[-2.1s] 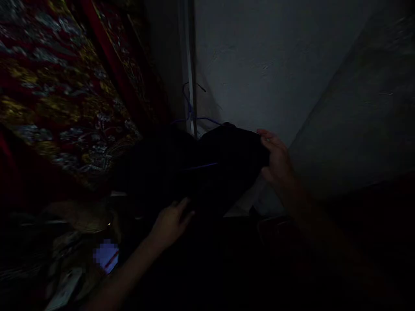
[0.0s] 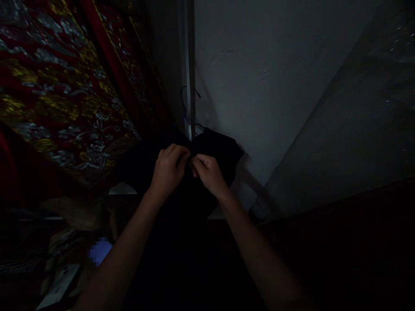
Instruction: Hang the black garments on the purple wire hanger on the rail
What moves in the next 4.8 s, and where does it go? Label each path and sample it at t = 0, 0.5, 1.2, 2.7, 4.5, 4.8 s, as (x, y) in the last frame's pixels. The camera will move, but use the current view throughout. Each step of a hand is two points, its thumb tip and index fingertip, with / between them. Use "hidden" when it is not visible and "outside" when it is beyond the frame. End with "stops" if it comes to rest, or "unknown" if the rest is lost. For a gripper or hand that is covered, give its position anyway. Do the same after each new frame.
black garment: (185, 212) (175, 208) (195, 231) (170, 221) (184, 192) (190, 185)
purple wire hanger: (189, 122) (189, 122) (189, 122) (189, 122) (183, 120) (149, 115)
right hand: (193, 157)/(192, 168) (191, 184)/(190, 195) (203, 209)/(211, 197) (210, 153)/(214, 161) (266, 134)/(235, 141) (288, 113)/(232, 127)

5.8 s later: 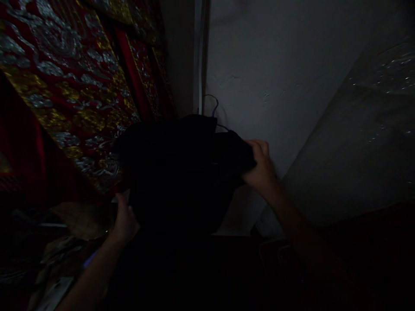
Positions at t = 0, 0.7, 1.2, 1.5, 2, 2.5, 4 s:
black garment: (178, 194) (179, 211) (181, 212) (186, 214) (191, 211) (184, 209) (192, 238)
purple wire hanger: (215, 123) (206, 140) stops
left hand: (132, 186)/(149, 183) (166, 246)/(163, 238) (166, 249)/(163, 237) (176, 257)/(174, 241) (191, 235)/(191, 228) (208, 232)/(210, 237) (152, 208)/(158, 209)
right hand: (237, 166)/(241, 143) (204, 219)/(197, 235) (207, 219)/(203, 226) (211, 222)/(208, 234) (199, 231)/(201, 246) (217, 162)/(217, 170) (213, 223)/(214, 230)

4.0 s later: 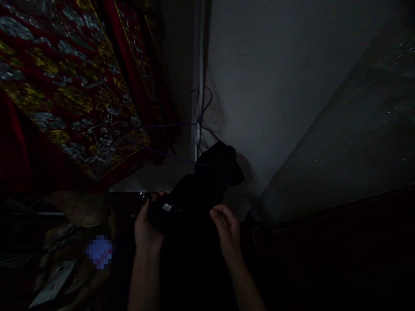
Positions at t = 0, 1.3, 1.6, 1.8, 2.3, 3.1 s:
black garment: (191, 225) (201, 237) (198, 236) (207, 229) (210, 230) (193, 221)
purple wire hanger: (199, 124) (199, 124) (199, 124) (199, 124) (199, 124) (218, 121)
left hand: (151, 197)/(157, 198) (158, 192)/(155, 203) (186, 197)/(190, 185) (213, 190)/(218, 184) (189, 208)/(187, 204) (141, 184)/(155, 179)
right hand: (212, 211)/(213, 217) (252, 168)/(267, 171) (235, 166)/(242, 169) (236, 159)/(244, 159) (247, 146)/(246, 147) (240, 152)/(249, 167)

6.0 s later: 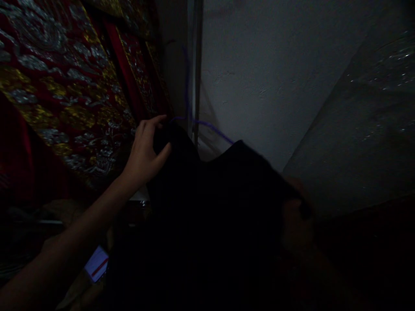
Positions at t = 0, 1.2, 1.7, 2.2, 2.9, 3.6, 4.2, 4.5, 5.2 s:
black garment: (207, 220) (156, 206) (178, 206) (169, 209) (184, 212) (185, 213) (177, 212) (172, 219) (190, 262)
purple wire hanger: (189, 121) (164, 130) (189, 135) stops
right hand: (279, 191)/(264, 180) (229, 142)/(228, 151) (253, 166)/(254, 166) (188, 213)/(190, 211) (192, 228)/(192, 241) (191, 168)/(188, 179) (188, 185)/(189, 195) (182, 221)/(180, 233) (192, 228)/(189, 217)

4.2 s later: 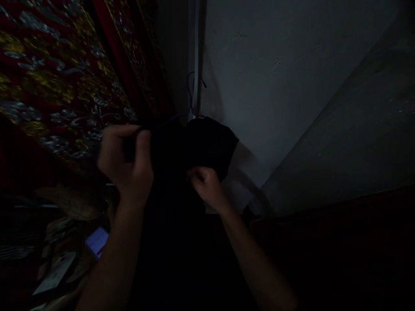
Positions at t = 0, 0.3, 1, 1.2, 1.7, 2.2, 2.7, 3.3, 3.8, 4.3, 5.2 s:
black garment: (178, 199) (172, 205) (192, 248) (199, 252) (186, 232) (178, 224) (186, 219) (182, 209) (191, 196) (188, 188) (172, 229)
purple wire hanger: (191, 113) (191, 113) (191, 113) (191, 113) (191, 113) (191, 113) (192, 113) (193, 111) (189, 111) (185, 111) (165, 161)
left hand: (138, 134)/(136, 135) (119, 179)/(121, 188) (195, 210)/(198, 205) (192, 205)/(211, 210) (171, 208)/(165, 211) (150, 205)/(146, 202) (149, 164)/(149, 167) (150, 143)/(159, 131) (150, 123)/(148, 125) (145, 129)/(150, 121) (200, 142)/(210, 155)
right hand: (189, 170)/(190, 181) (183, 208)/(181, 220) (193, 214)/(190, 203) (205, 215)/(201, 218) (241, 150)/(234, 147) (209, 149)/(216, 158) (214, 151)/(226, 161) (234, 138)/(229, 137) unknown

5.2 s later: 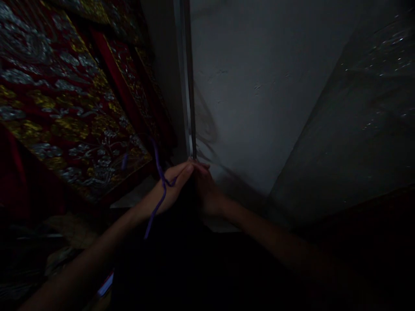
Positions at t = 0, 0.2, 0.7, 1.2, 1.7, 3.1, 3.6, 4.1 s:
black garment: (175, 251) (149, 246) (176, 200) (180, 209) (179, 215) (179, 215) (184, 229) (173, 225)
purple wire hanger: (165, 183) (175, 166) (190, 125) (194, 138) stops
left hand: (194, 163)/(205, 173) (190, 177)/(196, 164) (151, 206)/(152, 203) (171, 243)/(166, 240) (169, 241)/(141, 234) (199, 248)/(202, 251) (193, 172)/(200, 167) (101, 171)/(122, 167)
right hand: (187, 205)/(185, 166) (205, 195)/(206, 166) (224, 167)/(228, 132) (199, 206)/(200, 211) (209, 229)/(212, 246) (212, 159)/(213, 168) (200, 169)/(198, 187) (201, 207)/(201, 224)

